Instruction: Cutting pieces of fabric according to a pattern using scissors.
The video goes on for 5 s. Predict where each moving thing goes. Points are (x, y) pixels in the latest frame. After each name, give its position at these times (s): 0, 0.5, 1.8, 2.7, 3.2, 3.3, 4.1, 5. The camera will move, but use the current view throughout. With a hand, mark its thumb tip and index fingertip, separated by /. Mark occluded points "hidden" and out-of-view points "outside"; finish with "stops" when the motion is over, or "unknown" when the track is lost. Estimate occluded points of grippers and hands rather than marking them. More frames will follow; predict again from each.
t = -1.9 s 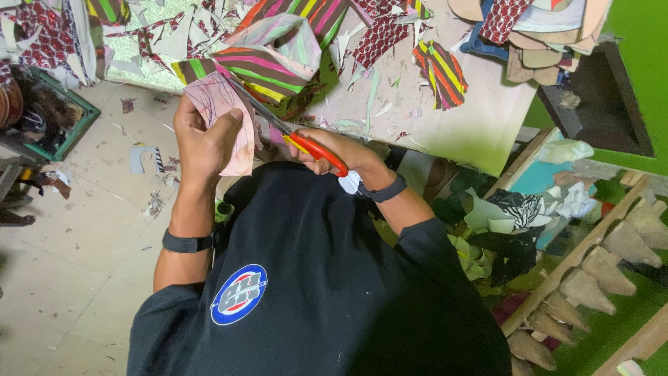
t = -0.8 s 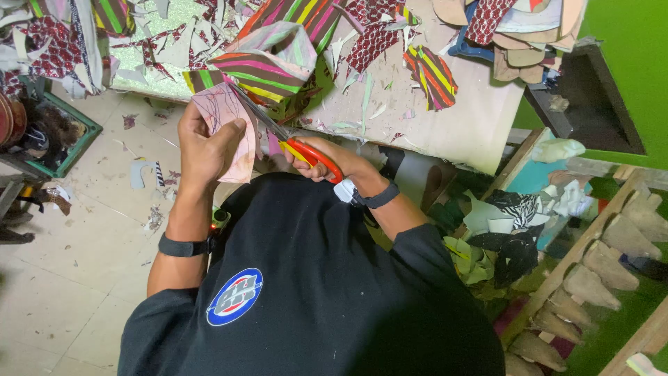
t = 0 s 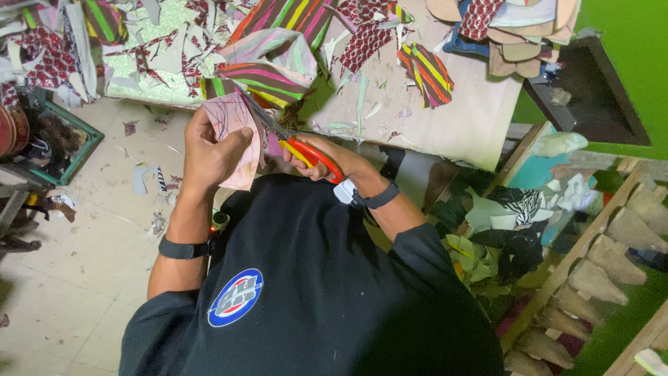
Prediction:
scissors with orange and yellow handles: (284, 137) (286, 136) (285, 137) (303, 122) (306, 84) (303, 85) (268, 88) (285, 97)
pink paper pattern: (234, 138) (236, 137) (242, 137) (240, 142) (232, 118) (221, 109) (204, 85) (231, 82)
left hand: (245, 128)/(239, 105) (248, 129)/(243, 103) (253, 129)/(252, 107) (254, 135)/(250, 112) (248, 113)/(240, 78) (241, 101)/(229, 60) (189, 57)/(175, 34) (220, 66)/(212, 53)
right hand: (297, 161)/(292, 160) (300, 163)/(288, 157) (300, 182)/(283, 159) (308, 152)/(294, 142) (290, 109)/(300, 97) (286, 108)/(295, 96) (247, 124)/(251, 99) (260, 124)/(267, 108)

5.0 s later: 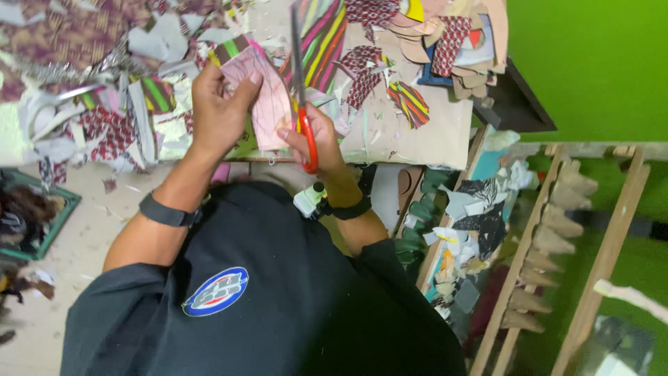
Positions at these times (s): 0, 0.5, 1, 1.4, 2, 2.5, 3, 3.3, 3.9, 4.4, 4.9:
scissors with orange and yellow handles: (302, 109) (337, 114) (305, 124) (357, 113) (386, 80) (398, 82) (359, 115) (343, 123) stops
pink paper pattern: (263, 96) (269, 153) (257, 163) (288, 120) (315, 71) (332, 70) (296, 43) (303, 43) (294, 56) (293, 63) (291, 66)
left hand: (259, 80)/(254, 71) (286, 139)/(291, 128) (273, 149)/(278, 135) (236, 89)/(274, 101) (342, 84)/(335, 65) (357, 79)/(351, 72) (330, 53)/(320, 41) (336, 52)/(327, 46) (327, 62)/(313, 52) (325, 67)/(309, 56) (320, 69)/(308, 61)
right hand: (282, 131)/(286, 119) (314, 136)/(321, 116) (289, 143)/(303, 125) (326, 118)/(344, 117) (358, 80)/(377, 81) (373, 86)/(389, 83) (350, 134)/(346, 118) (337, 139)/(332, 125) (334, 138)/(331, 128) (338, 137)/(329, 133) (343, 134)/(332, 140)

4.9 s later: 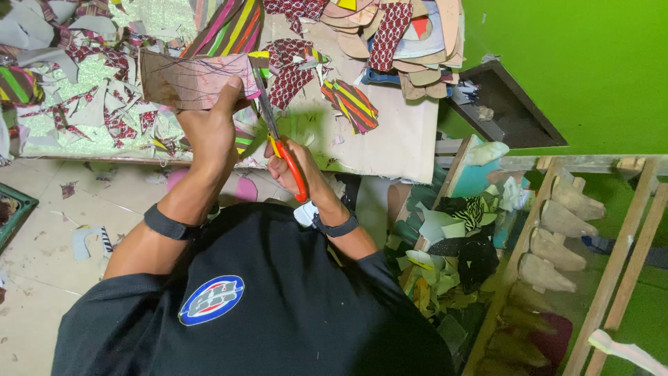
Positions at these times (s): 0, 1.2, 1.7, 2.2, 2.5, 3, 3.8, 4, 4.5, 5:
scissors with orange and yellow handles: (276, 138) (273, 140) (292, 126) (242, 88) (255, 98) (329, 90) (330, 128) (328, 127) (258, 135) (246, 128)
pink paper pattern: (198, 80) (190, 86) (173, 81) (147, 84) (138, 88) (136, 62) (127, 55) (127, 52) (114, 36) (128, 47)
left hand: (235, 83)/(224, 72) (227, 86)/(216, 74) (211, 80)/(205, 76) (189, 80)/(174, 69) (180, 81)/(158, 67) (186, 65)/(168, 47) (186, 69)/(170, 40) (186, 68)/(171, 40) (181, 50)/(161, 21) (189, 54)/(175, 40)
right hand: (270, 157)/(269, 158) (271, 164)/(268, 160) (283, 146)/(292, 140) (245, 112)/(257, 89) (263, 115)/(269, 94) (324, 111)/(327, 93) (311, 143)/(312, 110) (311, 134)/(314, 108) (256, 176)/(244, 130) (242, 169)/(233, 135)

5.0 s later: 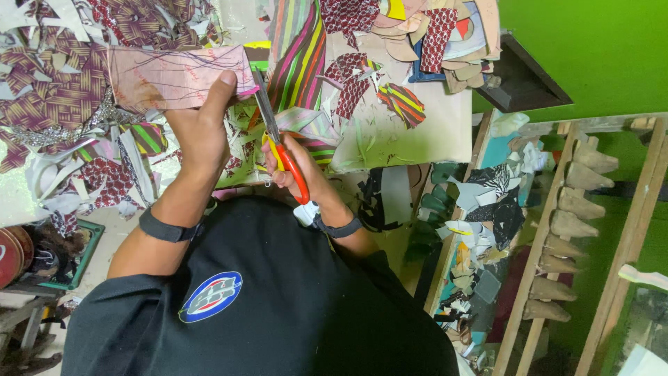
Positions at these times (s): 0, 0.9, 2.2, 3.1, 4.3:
pink paper pattern: (179, 77) (182, 83) (189, 88) (200, 98) (206, 101)
left hand: (228, 78)/(216, 68) (225, 81)/(216, 74) (231, 89)/(220, 83) (238, 98)/(228, 91) (244, 103)/(237, 98)
right hand: (275, 176)/(264, 148) (284, 138)/(264, 152) (282, 190)/(267, 161) (281, 185)/(264, 160) (278, 174)/(267, 155)

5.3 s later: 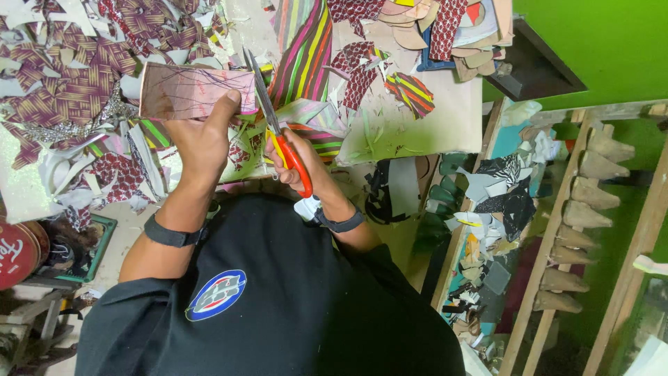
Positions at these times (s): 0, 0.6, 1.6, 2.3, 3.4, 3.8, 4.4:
scissors with orange and yellow handles: (276, 131) (278, 125) (285, 127) (253, 111) stops
pink paper pattern: (197, 91) (199, 90) (250, 108) (334, 151) (340, 140) (324, 155) (240, 149)
small striped fabric cutout: hidden hidden hidden (357, 154) (383, 110) (381, 97) (381, 97)
left hand: (232, 94)/(224, 91) (236, 93)/(223, 87) (274, 133)/(260, 109) (320, 174)/(327, 161) (310, 154)/(309, 145) (292, 168)/(291, 159) (203, 157)/(203, 153)
right hand: (285, 151)/(271, 149) (284, 174)/(272, 146) (281, 138)/(283, 119) (350, 142)/(351, 133) (384, 140)/(389, 135) (363, 136)/(328, 139) (278, 136)/(265, 136)

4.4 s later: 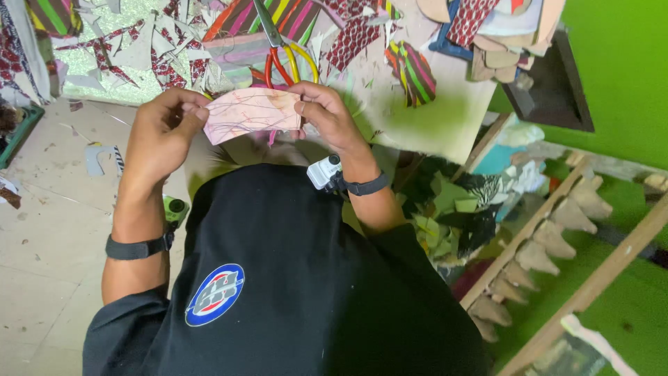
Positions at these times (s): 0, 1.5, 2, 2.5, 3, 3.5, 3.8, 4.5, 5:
scissors with orange and yellow handles: (278, 44) (326, 76) (356, 113) (385, 144) (426, 169) (425, 164) (399, 146) (352, 113) (328, 97)
pink paper pattern: (252, 113) (217, 87) (295, 116) (329, 135) (376, 153) (376, 152) (344, 153) (301, 137) (265, 146)
long multicolored striped fabric: (256, 31) (256, 31) (256, 31) (222, 64) (207, 51) (228, 52) (236, 70) (186, 83) (213, 128)
left hand: (207, 114)/(207, 108) (155, 75)/(156, 80) (256, 92)/(254, 92) (215, 68)/(213, 56) (193, 60)/(183, 19) (228, 79)/(220, 66) (217, 79)/(216, 81) (48, 57)/(57, 55) (140, 169)/(140, 169)
right hand: (297, 108)/(282, 102) (322, 88)/(338, 87) (335, 132)/(339, 117) (351, 155)/(365, 141) (396, 174)/(409, 165) (398, 168)/(406, 162) (370, 161)/(380, 151) (328, 141)/(339, 127) (305, 142)/(309, 113)

